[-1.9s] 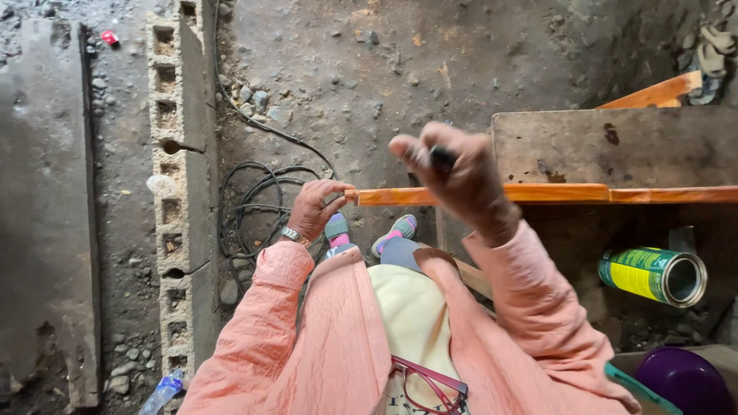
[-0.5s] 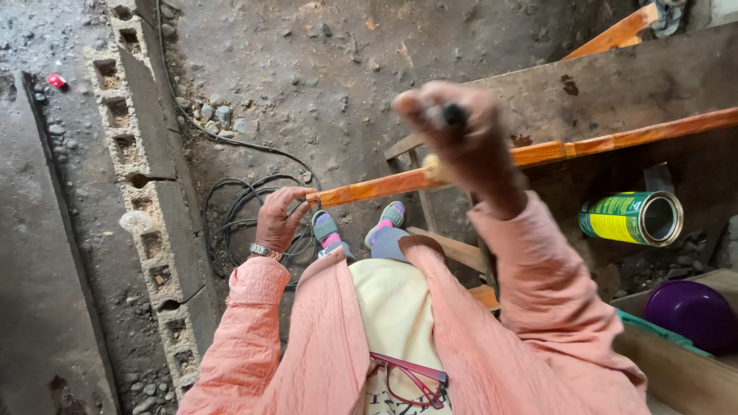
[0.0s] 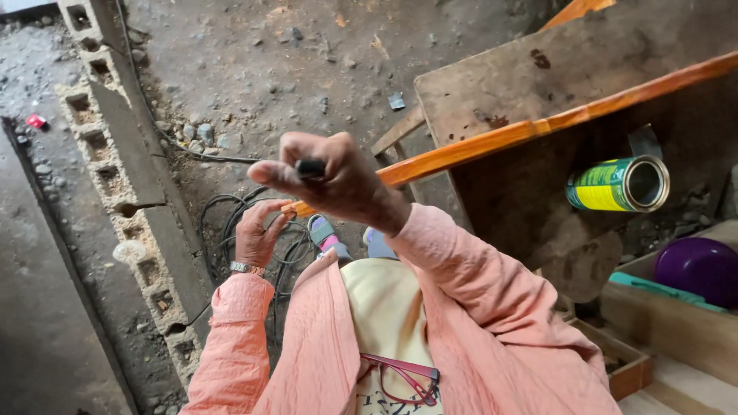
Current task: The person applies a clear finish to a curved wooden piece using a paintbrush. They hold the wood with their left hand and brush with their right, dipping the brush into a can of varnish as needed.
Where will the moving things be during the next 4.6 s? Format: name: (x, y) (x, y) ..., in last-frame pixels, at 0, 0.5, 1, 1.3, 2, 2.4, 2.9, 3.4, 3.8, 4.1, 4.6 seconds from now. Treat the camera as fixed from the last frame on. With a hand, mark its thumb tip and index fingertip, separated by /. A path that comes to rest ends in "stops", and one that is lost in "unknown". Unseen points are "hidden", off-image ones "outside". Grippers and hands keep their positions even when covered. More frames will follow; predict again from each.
paintbrush with yellow and black handle: (311, 169) (520, 113) (478, 135) (618, 101) (593, 119) (607, 119) (625, 109) (633, 125) (668, 112) (638, 122) (636, 113)
left hand: (290, 215)/(288, 205) (291, 214)/(289, 206) (288, 215)/(288, 205) (288, 214)/(289, 204) (287, 213)/(288, 204) (287, 214)/(288, 203) (287, 212)/(288, 200) (283, 230)/(274, 214) (375, 270)/(374, 260) (465, 264)/(475, 255) (476, 244)/(484, 236)
right hand: (263, 173)/(313, 179) (522, 11)/(519, 76) (521, 73)/(497, 117) outside/(672, 81) (702, 54)/(645, 92) outside/(671, 119) (709, 78)/(666, 93) outside/(678, 117) outside/(706, 99) (706, 79)/(669, 99) outside/(682, 89)

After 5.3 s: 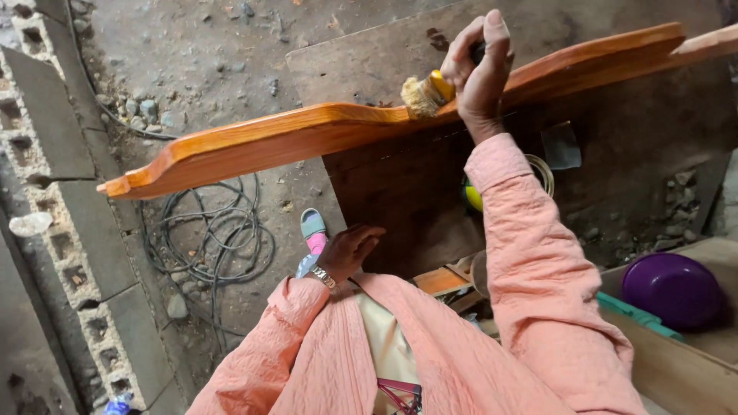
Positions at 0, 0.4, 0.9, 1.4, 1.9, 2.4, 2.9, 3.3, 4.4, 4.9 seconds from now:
paintbrush with yellow and black handle: (442, 84) (499, 54) (562, 58) (551, 63) (528, 90) (626, 67) (544, 109) outside (721, 206) outside
open green and yellow varnish can: (507, 184) (507, 184) (507, 184) (517, 187) (521, 190) (472, 212) (430, 222) (416, 218) (428, 212) (415, 223)
left hand: (374, 240)/(384, 231) (390, 230)/(386, 214) (499, 234)/(469, 173) (518, 227)/(492, 163) (520, 221)/(499, 165) (481, 240)/(449, 189) (449, 245)/(400, 209) (440, 239)/(388, 204) (441, 243)/(398, 204) (444, 229)/(400, 203)
right hand: (500, 12)/(463, 58) outside/(503, 20) outside/(536, 25) outside/(554, 25) (559, 20)/(529, 56) (719, 6)/(645, 49) (546, 96)/(543, 120) outside outside outside

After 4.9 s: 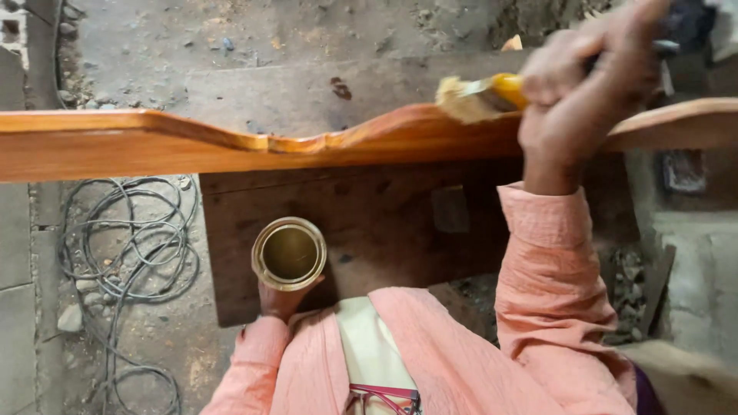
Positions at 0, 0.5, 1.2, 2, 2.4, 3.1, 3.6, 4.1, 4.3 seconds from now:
paintbrush with yellow and black handle: (510, 91) (479, 63) (478, 65) (628, 72) (653, 92) (669, 83) (641, 98) (647, 76) (638, 104)
open green and yellow varnish can: (289, 254) (293, 248) (300, 237) (295, 239) (326, 232) (342, 234) stops
left hand: (324, 267)/(279, 230) (331, 263)/(288, 244) (335, 255)/(283, 234) (334, 245)/(282, 237) (361, 239)/(313, 233) (380, 238)/(334, 241) (377, 237)/(338, 240) stops
right hand: (653, 16)/(587, 74) (513, 1)/(510, 40) outside/(521, 43) outside/(706, 50) outside/(709, 77) outside/(718, 56) outside/(698, 82) outside/(708, 63) (729, 73)/(686, 93)

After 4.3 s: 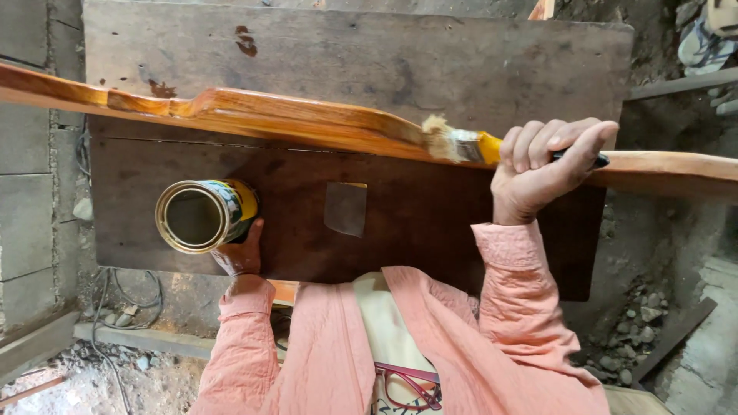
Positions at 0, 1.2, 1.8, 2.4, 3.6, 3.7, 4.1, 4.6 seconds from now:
paintbrush with yellow and black handle: (489, 148) (494, 142) (460, 142) (415, 140) (457, 152) (476, 157) (531, 235) (502, 288)
open green and yellow varnish can: (206, 214) (207, 214) (207, 211) (212, 214) (249, 220) stops
left hand: (259, 219)/(215, 213) (260, 218)/(214, 215) (260, 218)/(219, 213) (270, 224)/(214, 218) (298, 228)/(232, 228) (303, 230)/(234, 235) (334, 242)/(297, 236) (364, 211)/(387, 196)
right hand: (612, 132)/(561, 147) (613, 104)/(563, 128) (545, 102)/(520, 128) (501, 105)/(475, 132) (580, 108)/(522, 138) (587, 118)/(532, 146) (475, 230)/(483, 239) (438, 327)/(438, 301)

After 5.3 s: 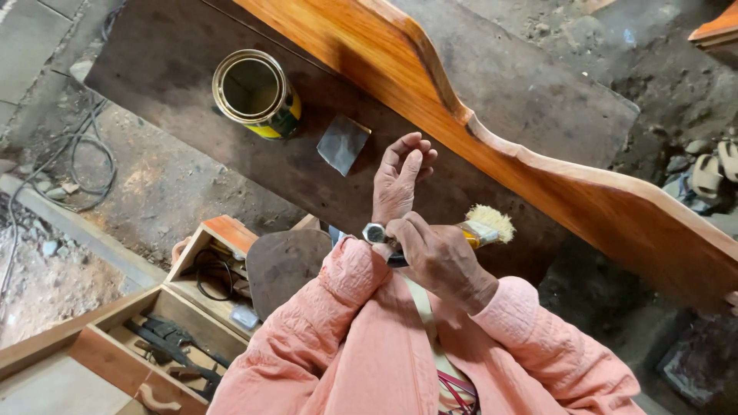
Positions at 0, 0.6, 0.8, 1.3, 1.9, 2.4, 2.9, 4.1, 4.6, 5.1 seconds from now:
paintbrush with yellow and black handle: (464, 239) (495, 118) (502, 93) (473, 88) (466, 85) (469, 61) (472, 52) (474, 83) (463, 54) (462, 6)
left hand: (420, 151)/(419, 135) (410, 200)/(404, 182) (394, 185)/(398, 179) (393, 171)/(394, 170) (385, 168)/(390, 159) (377, 160)/(382, 156) (377, 160)/(381, 154) (385, 147)/(387, 138) (371, 150)/(376, 143) (349, 170)/(352, 147)
right hand: (390, 239)/(392, 234) (630, 132)/(549, 135) (635, 121)/(575, 114) (589, 88)/(526, 98) (572, 105)/(517, 106) (578, 89)/(521, 84) (578, 79)/(526, 72) (585, 93)/(534, 91) (595, 76)/(534, 68) (603, 2)/(537, 8)

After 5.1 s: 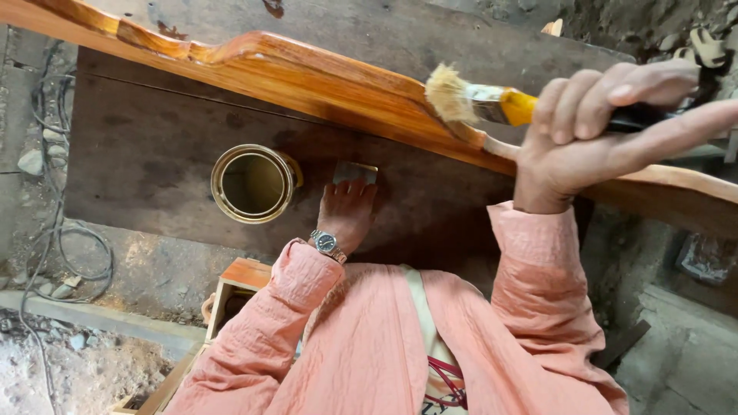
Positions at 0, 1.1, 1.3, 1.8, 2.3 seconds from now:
paintbrush with yellow and black handle: (518, 107) (440, 92) (426, 89) (506, 108) (515, 147)
left hand: (373, 212)/(371, 191) (402, 183)/(402, 175) (405, 182)/(403, 177) (414, 186)/(412, 182) (417, 190)/(417, 182)

